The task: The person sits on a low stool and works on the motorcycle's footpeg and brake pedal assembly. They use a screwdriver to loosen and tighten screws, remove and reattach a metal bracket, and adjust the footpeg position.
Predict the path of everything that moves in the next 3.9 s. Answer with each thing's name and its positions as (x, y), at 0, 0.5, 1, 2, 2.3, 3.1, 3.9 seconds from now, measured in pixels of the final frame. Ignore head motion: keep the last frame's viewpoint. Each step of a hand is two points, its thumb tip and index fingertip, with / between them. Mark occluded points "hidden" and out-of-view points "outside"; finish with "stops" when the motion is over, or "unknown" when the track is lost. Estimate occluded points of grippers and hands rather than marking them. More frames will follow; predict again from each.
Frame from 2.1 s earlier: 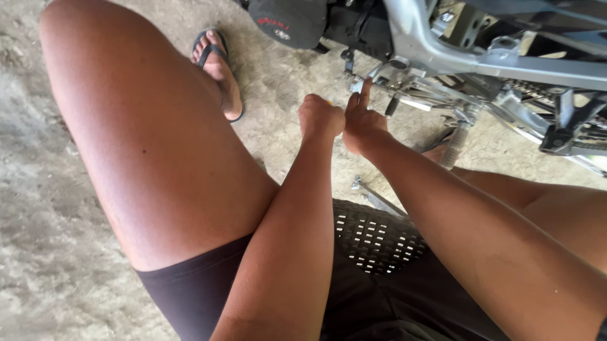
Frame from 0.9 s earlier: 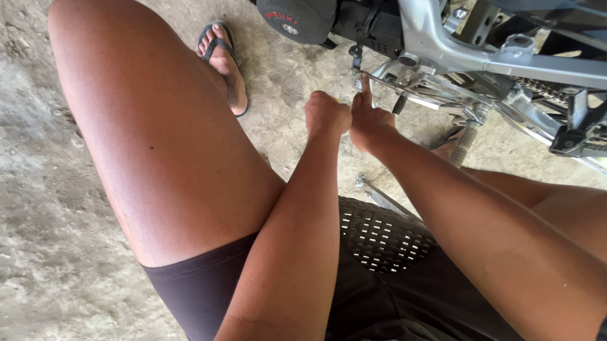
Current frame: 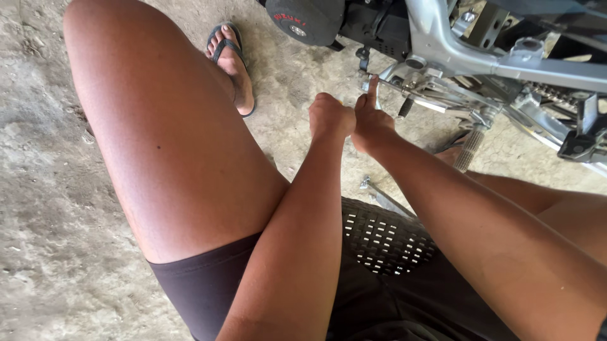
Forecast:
small orange tube with white cap: hidden hidden (400, 103) (519, 137) (516, 131) (501, 120) (516, 97)
left hand: (345, 114)/(329, 106) (352, 112)/(336, 106) (431, 122)/(410, 118) (554, 171)/(534, 158) (548, 164)/(532, 148) (532, 146)/(517, 129) (528, 104)/(517, 105)
right hand: (367, 135)/(368, 95) (359, 130)/(356, 113) (449, 133)/(438, 125) (559, 147)/(541, 136) (534, 119)/(543, 114) (532, 123)/(533, 117) (520, 148)/(518, 147)

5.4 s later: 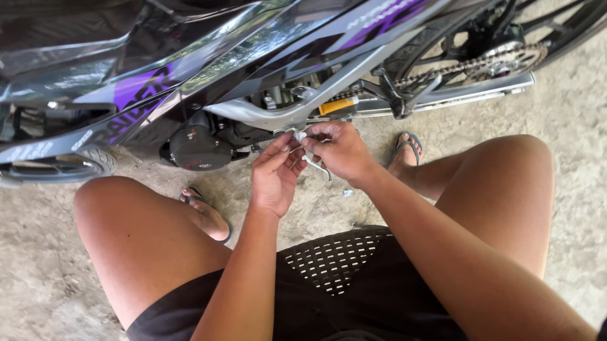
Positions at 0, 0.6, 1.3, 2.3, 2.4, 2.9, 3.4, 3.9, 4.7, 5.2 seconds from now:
small grey cloth wad: (301, 136) (270, 141) hidden hidden hidden hidden hidden hidden hidden hidden
left hand: (285, 148)/(292, 134) (267, 146)/(268, 142) (251, 173)/(254, 170) (247, 171)/(247, 171) (247, 171)/(247, 171) (246, 170)/(246, 171) (253, 166)/(253, 166) (251, 168)/(251, 166) (252, 171)/(253, 167) (255, 164)/(256, 160)
right hand: (304, 142)/(302, 142) (272, 141)/(268, 136) (272, 141)/(270, 142) (281, 147)/(279, 147) (282, 147)/(280, 148) (274, 148)/(274, 150) (276, 146)/(275, 147) (279, 146)/(277, 147) (286, 146)/(283, 147) (282, 141)/(282, 142)

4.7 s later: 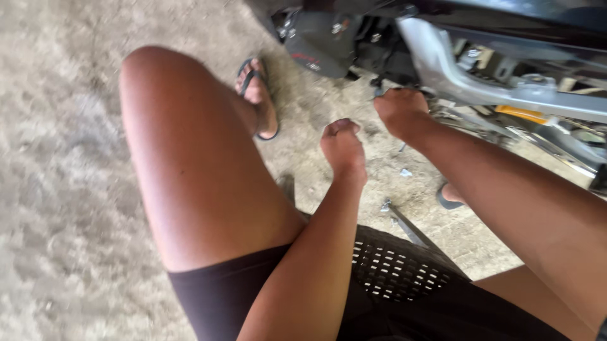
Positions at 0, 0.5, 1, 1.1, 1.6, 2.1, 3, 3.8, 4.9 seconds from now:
left hand: (352, 126)/(354, 122) (362, 122)/(362, 116) (353, 123)/(354, 118) (347, 125)/(348, 120) (352, 120)/(357, 118) (352, 114)/(355, 112) (359, 116)/(359, 112) (356, 117)/(357, 112) (352, 113)/(351, 106)
right hand: (394, 118)/(388, 114) (392, 107)/(390, 106) (380, 106)/(377, 105) (385, 113)/(381, 111) (391, 111)/(388, 109) (387, 104)/(385, 104) (379, 112)/(379, 111) (384, 114)/(382, 111) (391, 116)/(388, 112)

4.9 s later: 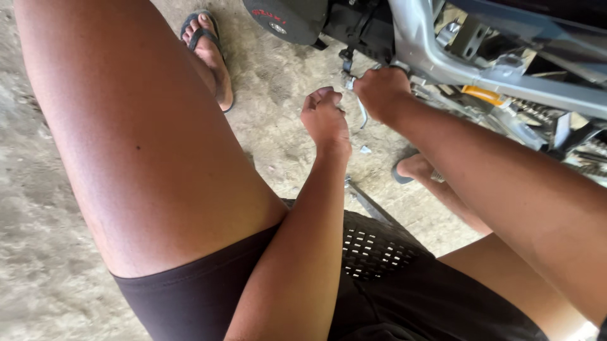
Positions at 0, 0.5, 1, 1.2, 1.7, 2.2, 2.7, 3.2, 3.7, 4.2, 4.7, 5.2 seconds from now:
small grey cloth wad: hidden hidden hidden hidden hidden (396, 124) (415, 140) (363, 113) (365, 103) hidden hidden hidden
left hand: (338, 96)/(336, 89) (342, 95)/(340, 89) (328, 96)/(325, 90) (335, 93)/(334, 87) (344, 97)/(343, 91) (384, 115)/(392, 113) (405, 139)/(405, 128) (357, 111)/(357, 110) (359, 104)/(357, 98) (360, 106)/(358, 100) (367, 106)/(368, 109) (373, 103)/(375, 115)
right hand: (375, 100)/(371, 96) (375, 99)/(373, 97) (361, 101)/(357, 97) (355, 92)/(354, 91) (382, 93)/(392, 91) (405, 129)/(406, 128) (422, 149)/(421, 145) (412, 161)/(407, 155) (380, 167)/(375, 164) (379, 171)/(373, 167) (374, 175)/(368, 172) (370, 173)/(364, 173)

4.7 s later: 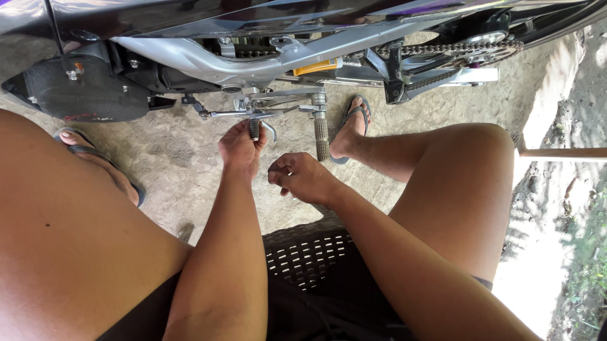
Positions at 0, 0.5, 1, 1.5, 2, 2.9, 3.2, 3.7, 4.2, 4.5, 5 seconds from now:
left hand: (251, 121)/(254, 122) (249, 117)/(256, 125) (250, 109)/(258, 120) (253, 112)/(257, 118) (248, 109)/(254, 114) (250, 118)/(255, 115) (252, 117)/(258, 117) (248, 113)/(251, 114) (243, 114)/(247, 113) (250, 114)/(254, 116) (252, 114)/(255, 117)
right hand: (270, 178)/(270, 177) (267, 178)/(269, 180) (268, 179)/(267, 181) (263, 164)/(264, 166) (259, 166)/(263, 172) (256, 177)/(262, 183) (254, 180)/(260, 186) (258, 183)/(259, 185) (256, 182)/(263, 189) (255, 185)/(264, 193) (258, 187)/(263, 192)

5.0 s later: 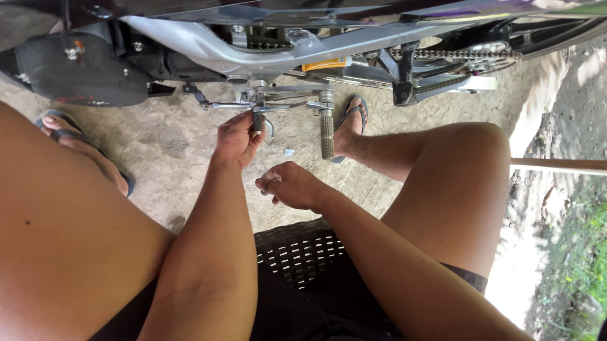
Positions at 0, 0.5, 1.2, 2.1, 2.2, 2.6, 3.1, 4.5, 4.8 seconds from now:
small grey cloth wad: (247, 103) (249, 104) (221, 102) hidden hidden hidden hidden hidden hidden
left hand: (254, 109)/(257, 113) (245, 106)/(247, 109) (222, 104)/(226, 107) (259, 112)/(261, 113) (266, 111)/(265, 113) (291, 110)/(291, 113) (287, 108)/(288, 110) (268, 108)/(267, 113) (283, 111)/(284, 113)
right hand: (258, 185)/(263, 190) (260, 186)/(265, 191) (260, 188)/(266, 194) (264, 187)/(271, 192) (267, 187)/(273, 191) (279, 188)/(279, 191) (282, 190)/(283, 192) (277, 198)/(279, 197) (278, 198)/(282, 196)

